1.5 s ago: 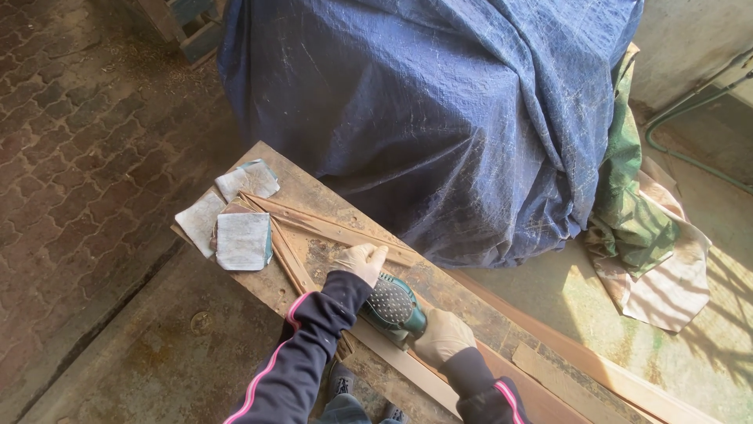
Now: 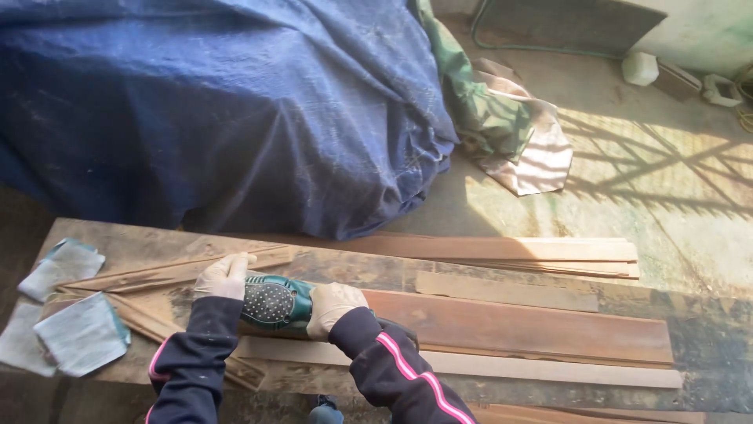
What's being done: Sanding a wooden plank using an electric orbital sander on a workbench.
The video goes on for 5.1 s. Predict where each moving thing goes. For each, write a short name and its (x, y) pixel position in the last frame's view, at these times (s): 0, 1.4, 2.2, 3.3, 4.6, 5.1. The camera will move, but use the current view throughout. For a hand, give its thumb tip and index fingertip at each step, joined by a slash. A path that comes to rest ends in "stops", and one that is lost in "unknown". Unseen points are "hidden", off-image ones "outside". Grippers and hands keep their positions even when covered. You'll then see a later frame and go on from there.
teal electric orbital sander: (275, 303) (625, 316) (559, 338) (615, 329) (555, 307) (593, 309)
left hand: (242, 255)/(251, 257) (632, 283)/(608, 290) (548, 301)/(540, 306) (608, 297)/(594, 304) (538, 273)/(529, 277) (584, 277)/(569, 286)
right hand: (320, 321)/(320, 311) (639, 342)/(633, 324) (580, 356)/(571, 340) (630, 353)/(617, 329) (582, 328)/(571, 308) (616, 332)/(608, 315)

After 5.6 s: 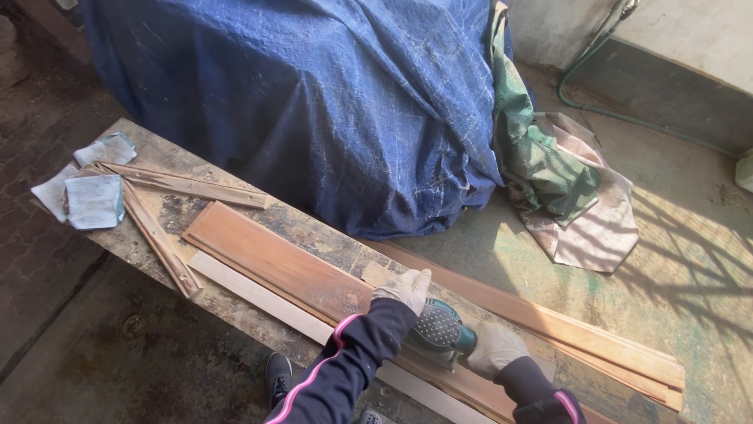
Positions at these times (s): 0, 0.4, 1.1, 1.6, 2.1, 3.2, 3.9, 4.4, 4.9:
teal electric orbital sander: (438, 327) (378, 298) (265, 228) (204, 209) (254, 235) (419, 338) (306, 281) (227, 239) (211, 234)
left hand: (425, 271)/(421, 276) (368, 245)/(365, 258) (262, 182)/(267, 193) (204, 168)/(216, 177) (255, 190)/(262, 200) (413, 282)/(407, 293) (303, 229)/(304, 242) (137, 262)/(124, 218) (122, 242)/(114, 188)
right hand: (458, 361)/(462, 342) (393, 328)/(402, 311) (269, 254)/(280, 245) (221, 232)/(234, 229) (270, 259)/(278, 255) (423, 372)/(439, 360) (311, 311)/(321, 299) (248, 268)/(260, 261) (229, 262)/(239, 253)

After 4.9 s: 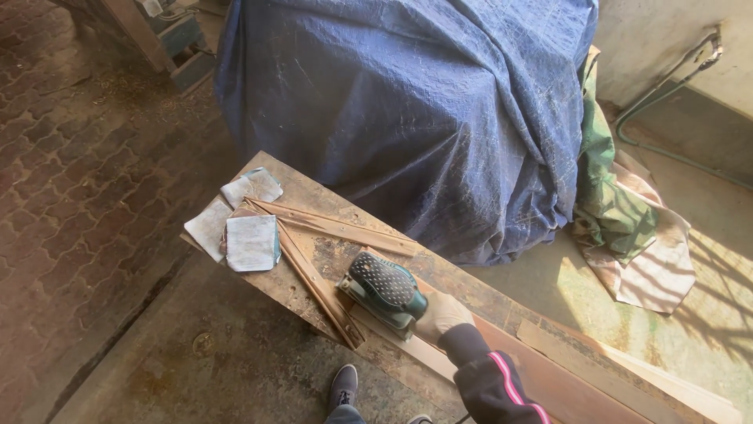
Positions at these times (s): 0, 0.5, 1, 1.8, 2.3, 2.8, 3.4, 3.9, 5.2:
teal electric orbital sander: (387, 290) (457, 330) (417, 301) (404, 286) (498, 353) (457, 324) (388, 276) (448, 318) (518, 367)
left hand: (577, 385)/(550, 319) outside/(695, 410) (436, 311)/(431, 265) (407, 243)/(392, 255) (496, 309)/(475, 315) (456, 278)/(447, 286) (387, 233)/(380, 241) (447, 275)/(435, 283) (514, 320)/(501, 319)
right hand: (415, 324)/(415, 312) (481, 372)/(483, 358) (443, 348)/(449, 333) (420, 317)/(425, 308) (509, 391)/(509, 374) (474, 357)/(474, 346) (405, 302)/(413, 293) (463, 349)/(463, 335) (541, 400)/(543, 388)

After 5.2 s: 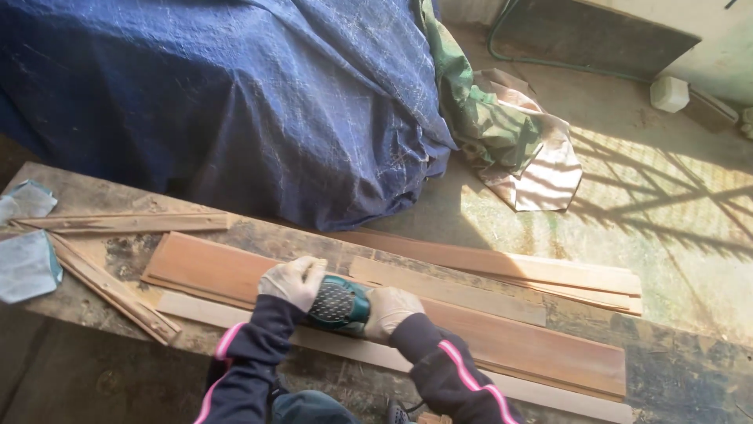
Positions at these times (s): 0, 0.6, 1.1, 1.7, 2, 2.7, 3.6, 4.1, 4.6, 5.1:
teal electric orbital sander: (337, 304) (552, 341) (590, 350) (510, 334) (451, 322) (383, 311) (538, 314) (450, 292) (376, 280) (462, 289)
left hand: (321, 262)/(318, 264) (544, 301)/(524, 311) (583, 311)/(561, 317) (497, 292)/(483, 298) (435, 283)/(426, 290) (365, 272)/(361, 279) (527, 276)/(509, 282) (433, 254)/(423, 266) (358, 241)/(354, 252) (447, 249)/(435, 261)
right hand: (357, 327)/(367, 314) (568, 366)/(568, 350) (606, 374)/(604, 359) (525, 358)/(527, 339) (482, 340)/(470, 324) (412, 327)/(409, 311) (553, 342)/(556, 327) (472, 317)/(472, 299) (398, 305)/(401, 286) (482, 314)/(481, 295)

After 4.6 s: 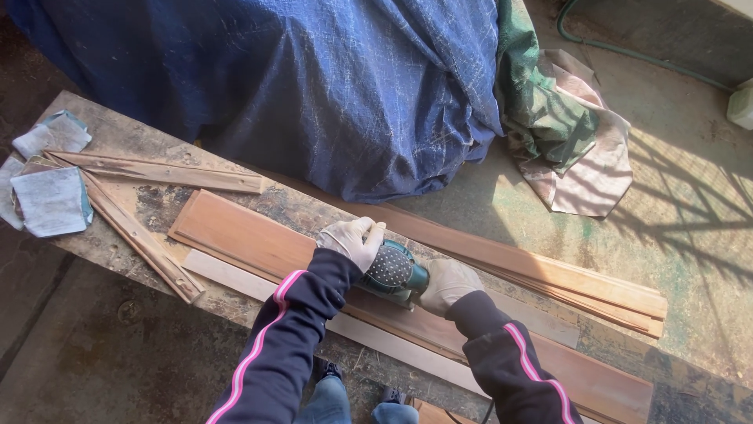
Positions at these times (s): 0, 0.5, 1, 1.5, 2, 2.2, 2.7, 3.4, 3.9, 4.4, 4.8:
teal electric orbital sander: (392, 270) (481, 299) (574, 345) (542, 330) (436, 289) (397, 268) (294, 222) (218, 204) (359, 260) (521, 324) (594, 371)
left hand: (382, 225)/(375, 234) (475, 254)/(459, 264) (572, 302)/(549, 306) (538, 286)/(517, 291) (426, 244)/(415, 253) (386, 224)/(377, 234) (281, 176)/(283, 184) (191, 158)/(208, 165) (341, 212)/(347, 217) (512, 273)/(502, 282) (582, 323)/(567, 332)
right hand: (410, 301)/(416, 282) (495, 331)/(498, 311) (582, 377)/(589, 361) (552, 362)/(557, 344) (453, 320)/(451, 293) (415, 299)/(416, 278) (316, 249)/(330, 239) (253, 227)/(267, 221) (380, 287)/(391, 278) (535, 358)/(540, 342) (605, 403)/(595, 368)

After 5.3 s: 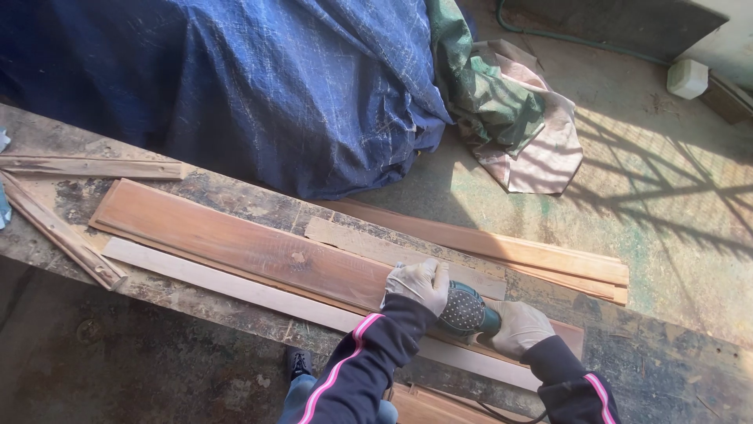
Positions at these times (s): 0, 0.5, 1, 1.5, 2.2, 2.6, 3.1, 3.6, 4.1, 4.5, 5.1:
teal electric orbital sander: (464, 311) (442, 302) (409, 293) (375, 286) (345, 273) (328, 266) (305, 263) (279, 257) (230, 241) (202, 230) (156, 214)
left hand: (444, 264)/(438, 275) (422, 257)/(417, 265) (397, 244)/(387, 254) (358, 238)/(354, 250) (327, 228)/(325, 238) (312, 218)/(311, 230) (290, 216)/(289, 228) (260, 210)/(261, 225) (209, 195)/(214, 209) (185, 184)/(191, 198) (139, 167)/(149, 179)
right hand: (477, 341)/(475, 309) (461, 332)/(460, 311) (427, 322)/(435, 306) (394, 315)/(400, 298) (362, 301)/(371, 287) (343, 293)/(353, 277) (319, 285)/(325, 268) (293, 279)/(296, 256) (249, 266)/(259, 250) (216, 255)/(228, 237) (174, 235)/(186, 223)

